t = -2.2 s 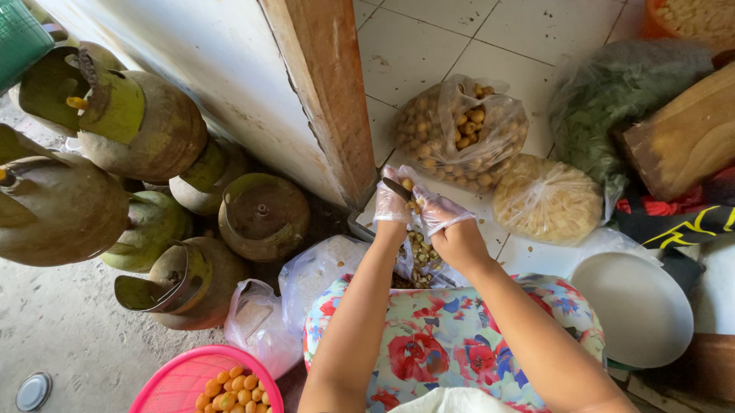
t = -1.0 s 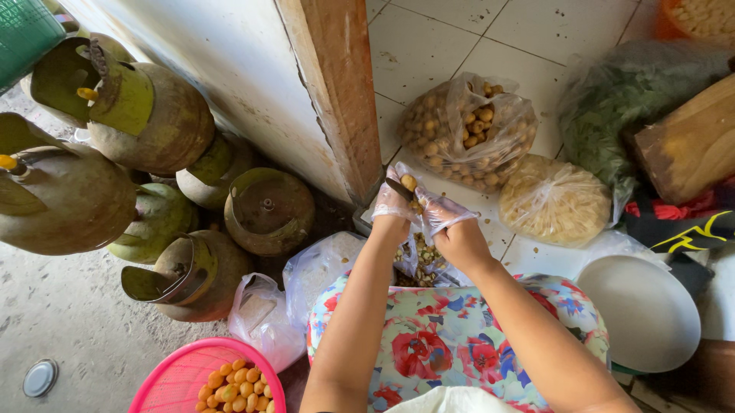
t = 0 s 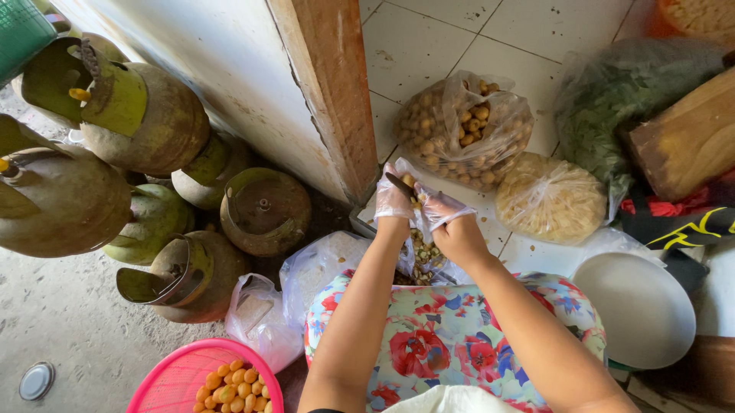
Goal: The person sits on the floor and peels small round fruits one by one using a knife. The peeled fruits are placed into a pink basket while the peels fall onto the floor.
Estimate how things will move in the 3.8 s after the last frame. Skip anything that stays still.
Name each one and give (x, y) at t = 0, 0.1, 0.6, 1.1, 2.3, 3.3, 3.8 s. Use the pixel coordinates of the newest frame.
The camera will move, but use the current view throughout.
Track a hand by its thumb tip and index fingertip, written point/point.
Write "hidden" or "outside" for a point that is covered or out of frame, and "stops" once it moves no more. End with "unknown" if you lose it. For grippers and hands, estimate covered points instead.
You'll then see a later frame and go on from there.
small dark-bladed knife: (402, 187) (401, 188) (418, 179) (403, 187) (414, 182) (411, 197) (422, 186)
small round yellow-brown fruit: (408, 181) (406, 182) (418, 189) (408, 182) (415, 178) (417, 203) (428, 198)
left hand: (398, 172)/(402, 169) (400, 175)/(406, 175) (397, 166)/(418, 175) (388, 164)/(407, 177) (398, 158)/(412, 168) (401, 185)/(422, 195) (416, 179)/(430, 186)
right hand: (435, 216)/(421, 198) (434, 217)/(419, 192) (442, 213)/(434, 193) (433, 216)/(419, 188) (441, 211)/(435, 197) (437, 226)/(429, 213) (448, 216)/(441, 199)

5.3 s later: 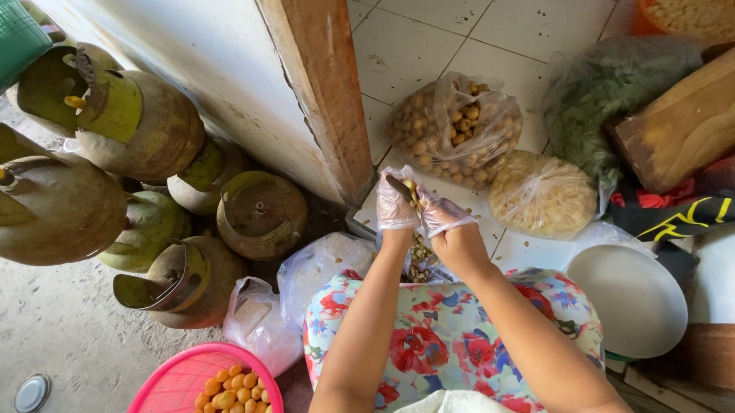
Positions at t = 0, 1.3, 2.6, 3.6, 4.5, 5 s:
small dark-bladed knife: (401, 188) (406, 184) (411, 173) (412, 181) (412, 175) (413, 174)

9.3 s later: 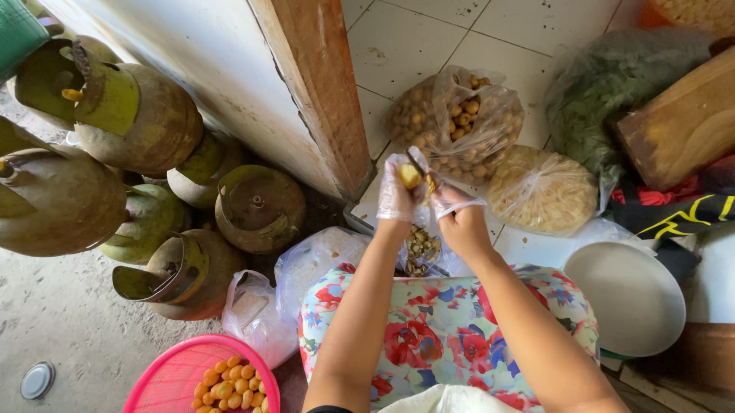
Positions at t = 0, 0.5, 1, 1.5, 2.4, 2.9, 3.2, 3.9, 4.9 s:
small dark-bladed knife: (420, 169) (408, 173) (401, 177) (418, 164) (416, 174) (417, 169) (413, 172) (432, 169) (415, 172)
small round yellow-brown fruit: (408, 174) (413, 167) (411, 170) (425, 181) (419, 182) (425, 184) (415, 179) (397, 158) (420, 169)
left hand: (390, 156)/(416, 169) (404, 161)/(418, 160) (398, 166)/(413, 168) (412, 166)/(427, 173) (411, 168)/(419, 165) (414, 171)/(424, 169) (402, 165)/(416, 170) (387, 151)/(395, 151) (416, 160)/(424, 171)
right hand: (435, 202)/(432, 189) (436, 205)/(426, 178) (433, 208)/(419, 178) (438, 193)/(435, 181) (440, 209)/(432, 195) (440, 200)/(432, 187) (437, 208)/(430, 195) (460, 202)/(442, 171) (446, 206)/(434, 181)

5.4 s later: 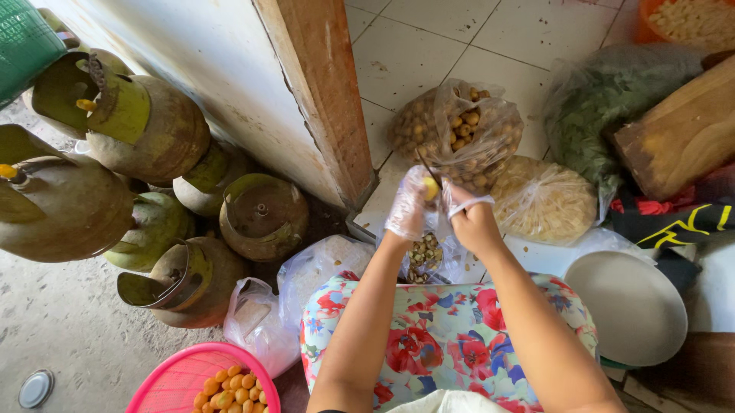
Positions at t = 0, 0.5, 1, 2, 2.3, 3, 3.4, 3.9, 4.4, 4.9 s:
small dark-bladed knife: (427, 168) (411, 184) (420, 171) (416, 179) (404, 189) (409, 182) (401, 190) (413, 178) (396, 194) (400, 189)
small round yellow-brown fruit: (430, 187) (413, 182) (425, 186) (416, 193) (412, 184) (409, 195) (407, 188) (420, 196) (404, 187) (407, 191)
left hand: (425, 183)/(437, 178) (408, 175)/(414, 176) (418, 181)/(426, 174) (405, 168)/(424, 179) (397, 175)/(416, 182) (397, 172)/(416, 181) (393, 173)/(409, 182) (425, 184)/(422, 179) (388, 175)/(408, 185) (411, 187)/(408, 185)
right hand: (449, 203)/(442, 180) (440, 218)/(429, 195) (443, 199)/(434, 176) (441, 210)/(434, 193) (435, 219)/(424, 195) (436, 211)/(425, 191) (437, 220)/(426, 203) (445, 218)/(433, 195) (436, 224)/(418, 201) (434, 218)/(421, 200)

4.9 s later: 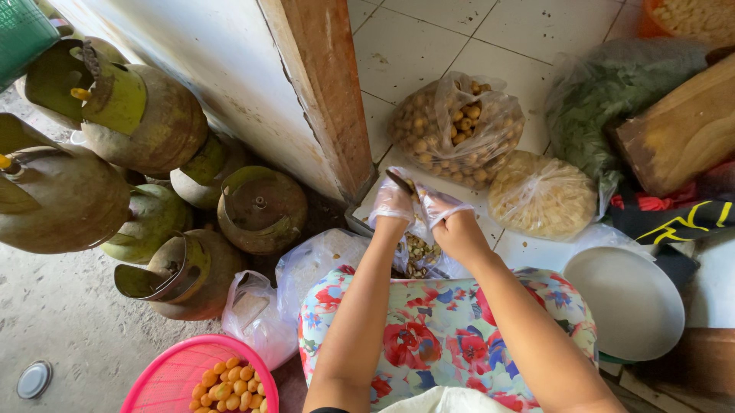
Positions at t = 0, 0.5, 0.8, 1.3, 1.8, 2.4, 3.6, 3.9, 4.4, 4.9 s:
small dark-bladed knife: (401, 184) (409, 177) (406, 179) (405, 182) (417, 166) (389, 188) (392, 180) (409, 161) (395, 180) (413, 164)
small round yellow-brown fruit: (408, 186) (410, 176) (412, 174) (413, 176) (426, 188) (396, 187) (401, 185) (411, 190) (403, 187) (417, 192)
left hand: (412, 182)/(408, 180) (387, 163)/(412, 172) (412, 168)/(419, 171) (405, 173)/(421, 179) (417, 178)/(426, 181) (379, 181)/(392, 187) (390, 175)/(402, 183) (390, 178)/(404, 180) (379, 173)/(398, 179) (398, 174)/(417, 181)
right hand: (435, 213)/(421, 195) (438, 212)/(432, 192) (442, 213)/(427, 188) (439, 212)/(423, 185) (442, 197)/(432, 178) (423, 217)/(406, 191) (424, 212)/(411, 187) (432, 196)/(422, 173) (421, 208)/(418, 198) (435, 200)/(426, 183)

